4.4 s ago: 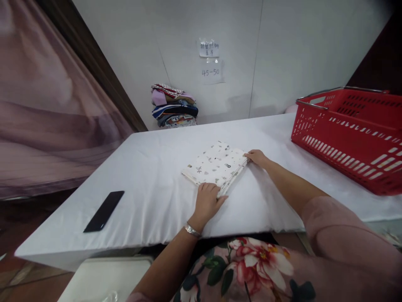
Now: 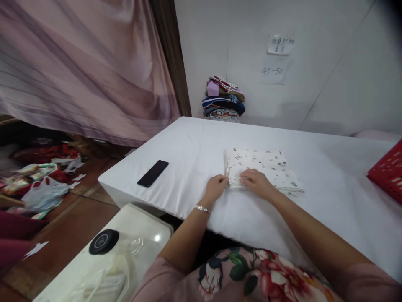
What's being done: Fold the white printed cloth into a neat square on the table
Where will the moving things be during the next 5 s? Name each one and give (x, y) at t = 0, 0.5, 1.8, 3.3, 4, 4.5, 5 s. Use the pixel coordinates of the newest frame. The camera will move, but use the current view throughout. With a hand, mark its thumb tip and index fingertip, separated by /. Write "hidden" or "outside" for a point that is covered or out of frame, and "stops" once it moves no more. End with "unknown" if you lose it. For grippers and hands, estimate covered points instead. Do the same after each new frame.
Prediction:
left hand: (227, 179)/(227, 184) (230, 182)/(229, 185) (229, 184)/(229, 187) (230, 183)/(229, 187) (227, 183)/(227, 183) (224, 174)/(225, 179) (233, 161)/(229, 164)
right hand: (241, 179)/(238, 179) (237, 177)/(235, 181) (237, 182)/(233, 184) (236, 184)/(233, 183) (234, 186)/(232, 185) stops

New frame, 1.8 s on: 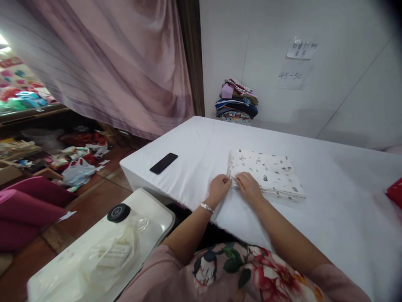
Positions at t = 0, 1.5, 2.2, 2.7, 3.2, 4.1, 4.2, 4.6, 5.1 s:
left hand: (230, 180)/(229, 183) (230, 180)/(229, 184) (228, 180)/(228, 179) (226, 171)/(227, 176) (237, 160)/(233, 163) (232, 157)/(230, 159) (232, 157)/(229, 158) (233, 156)/(230, 154) (244, 163)/(243, 157)

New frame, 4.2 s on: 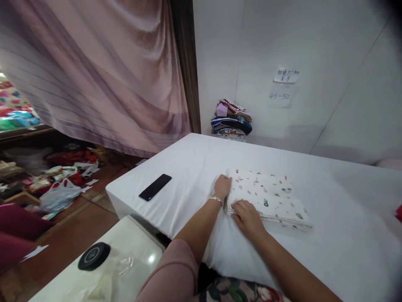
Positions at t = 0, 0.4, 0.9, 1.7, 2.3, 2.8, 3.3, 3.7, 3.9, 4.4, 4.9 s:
left hand: (230, 178)/(227, 179) (231, 177)/(228, 175) (243, 185)/(242, 178) (244, 186)/(242, 180) (244, 186)/(242, 180) (250, 197)/(249, 189) (246, 203)/(247, 196) (245, 204)/(243, 193) (247, 204)/(243, 194) (246, 180)/(237, 171) (245, 181)/(236, 171)
right hand: (235, 213)/(231, 210) (235, 214)/(231, 210) (234, 214)/(229, 207) (311, 205)/(312, 211) (297, 211)/(306, 220) (297, 213)/(306, 222) (295, 205)/(296, 196) (272, 196)/(273, 188) (273, 198)/(273, 192) (268, 184)/(270, 176) (264, 183)/(268, 176)

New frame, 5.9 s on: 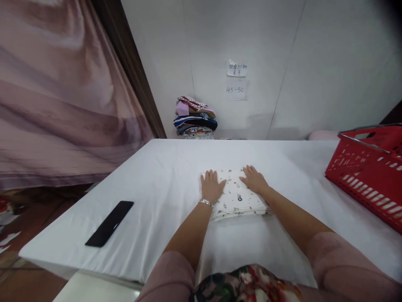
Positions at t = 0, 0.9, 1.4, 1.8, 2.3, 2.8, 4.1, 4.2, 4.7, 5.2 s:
white printed cloth: (236, 191) (235, 192) (242, 182) (242, 185) (244, 191) stops
left hand: (224, 180)/(216, 172) (209, 176)/(202, 178) (220, 167)/(211, 167) (222, 184)/(211, 177) (220, 193)/(207, 186) (219, 198)/(206, 187) (234, 209)/(235, 209) (234, 208)/(235, 209) (235, 210)/(237, 210) (240, 211)/(241, 214)
right hand: (241, 177)/(243, 168) (249, 175)/(255, 170) (266, 172)/(272, 171) (269, 189)/(276, 184) (288, 204)/(287, 206) (281, 213)/(288, 222) (255, 210)/(251, 212) (255, 211)/(251, 212) (255, 210)/(249, 210) (253, 211)/(249, 210)

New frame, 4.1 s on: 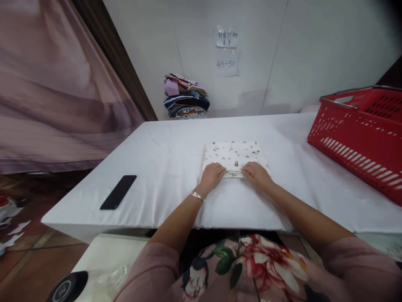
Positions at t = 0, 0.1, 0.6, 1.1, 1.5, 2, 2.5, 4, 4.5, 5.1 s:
left hand: (226, 171)/(227, 172) (225, 170)/(227, 173) (226, 172)/(229, 173) (231, 173)/(232, 176) (230, 173)/(232, 175) (230, 171)/(231, 174) (230, 174)/(232, 172) (228, 173)/(230, 171) (224, 176)/(228, 174) (212, 175)/(216, 174)

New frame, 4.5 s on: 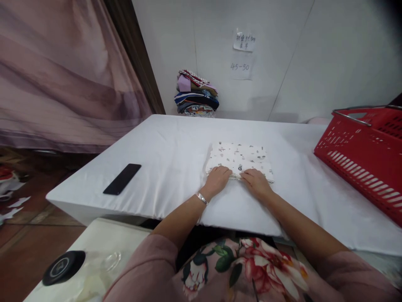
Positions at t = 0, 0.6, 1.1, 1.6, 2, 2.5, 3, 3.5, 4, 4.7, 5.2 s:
left hand: (227, 176)/(232, 175) (215, 174)/(220, 173) (223, 168)/(223, 170) (223, 166)/(222, 158) (224, 166)/(222, 159) (226, 157)/(219, 149) (226, 156)/(219, 149) (220, 155)/(211, 158) (212, 149)/(205, 150) (206, 165)/(210, 164) (205, 166)/(209, 167)
right hand: (242, 178)/(238, 177) (243, 178)/(237, 176) (243, 179)/(236, 177) (246, 159)/(243, 156) (248, 163)/(250, 159) (246, 156)/(249, 150) (247, 154)/(250, 148) (260, 163)/(267, 154) (254, 167)/(257, 159) (227, 170)/(224, 171) (227, 173)/(223, 171)

